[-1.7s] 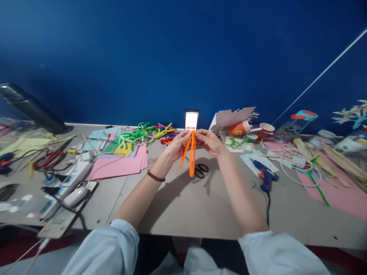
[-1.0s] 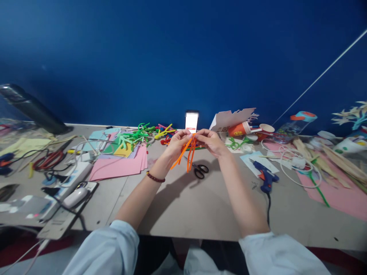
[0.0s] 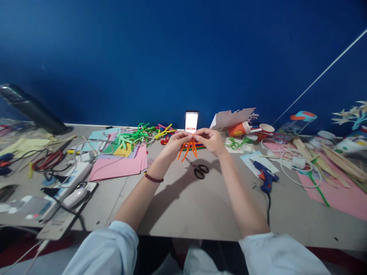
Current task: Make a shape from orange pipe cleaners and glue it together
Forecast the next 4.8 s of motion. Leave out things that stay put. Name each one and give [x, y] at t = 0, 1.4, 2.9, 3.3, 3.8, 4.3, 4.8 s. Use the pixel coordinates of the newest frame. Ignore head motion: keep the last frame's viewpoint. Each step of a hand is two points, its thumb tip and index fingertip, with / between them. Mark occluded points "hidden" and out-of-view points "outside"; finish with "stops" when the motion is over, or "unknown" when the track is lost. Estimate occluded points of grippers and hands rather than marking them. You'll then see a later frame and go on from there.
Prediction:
left hand: [194, 136]/[192, 138] [196, 137]/[190, 136] [196, 137]/[194, 135] [197, 138]/[195, 136] [196, 140]/[194, 138] [195, 139]/[198, 144] [197, 142]/[197, 147]

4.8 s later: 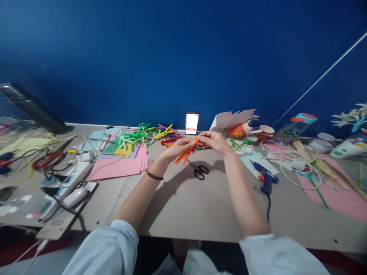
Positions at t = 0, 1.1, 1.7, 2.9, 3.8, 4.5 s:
folded orange pipe cleaners: [189, 150] [194, 146] [193, 142] [194, 137] [193, 138] [195, 145]
left hand: [197, 143]/[197, 148] [197, 140]/[196, 139] [195, 135]/[192, 136] [194, 139]/[193, 145] [197, 140]/[199, 134] [195, 137]/[195, 137]
right hand: [197, 137]/[197, 138] [199, 138]/[196, 137] [199, 134]/[197, 133] [199, 134]/[195, 134] [198, 133]/[195, 131] [195, 134]/[192, 134]

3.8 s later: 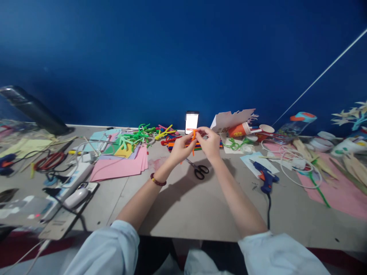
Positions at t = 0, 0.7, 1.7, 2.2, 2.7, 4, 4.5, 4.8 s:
left hand: [196, 140]/[199, 134] [195, 137]/[195, 137] [193, 138]/[195, 137] [188, 137]/[189, 137] [190, 139]/[192, 138] [191, 133]/[191, 134] [191, 134]/[190, 136] [192, 135]/[188, 138]
right hand: [197, 133]/[195, 131] [195, 134]/[192, 134] [196, 136]/[195, 134] [190, 134]/[191, 136] stops

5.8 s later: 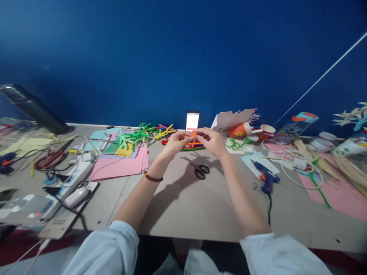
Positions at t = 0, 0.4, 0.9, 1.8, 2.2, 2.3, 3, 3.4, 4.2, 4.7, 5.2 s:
folded orange pipe cleaners: [193, 139] [192, 139] [190, 135] [192, 145] [191, 145] [192, 146] [193, 149] stops
left hand: [196, 137]/[194, 137] [195, 136]/[194, 136] [194, 135]/[191, 136] [194, 135]/[193, 138] [195, 136]/[191, 133] [196, 137]/[193, 131] [201, 143]/[203, 144] [198, 137]/[197, 149] [197, 136]/[196, 149] [195, 136]/[193, 149] [196, 139]/[193, 151]

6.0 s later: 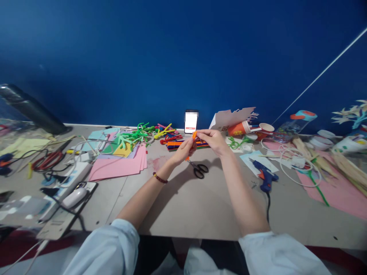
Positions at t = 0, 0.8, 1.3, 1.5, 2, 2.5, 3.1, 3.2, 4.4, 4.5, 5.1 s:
folded orange pipe cleaners: [192, 142] [192, 137] [192, 138] [192, 138] [191, 135] [192, 137] [192, 151] stops
left hand: [194, 137]/[192, 148] [193, 139]/[194, 141] [195, 139]/[195, 144] [195, 140]/[195, 144] [192, 137]/[194, 141] [192, 139]/[191, 142] [190, 151]/[192, 151] [189, 154]/[192, 154] stops
right hand: [197, 134]/[195, 132] [194, 134]/[191, 133] [193, 135]/[193, 133] [194, 135]/[193, 133] [195, 132]/[194, 128] [194, 131]/[193, 132] [195, 148]/[196, 149] [195, 152]/[196, 152] [195, 153]/[196, 153] [195, 152]/[196, 153] [195, 154]/[195, 150]

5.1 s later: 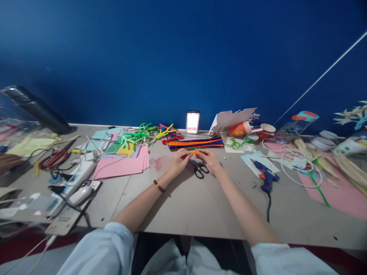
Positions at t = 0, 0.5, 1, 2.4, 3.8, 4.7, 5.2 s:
folded orange pipe cleaners: [194, 153] [193, 154] [194, 153] [188, 164] [189, 165] [194, 153] [193, 154]

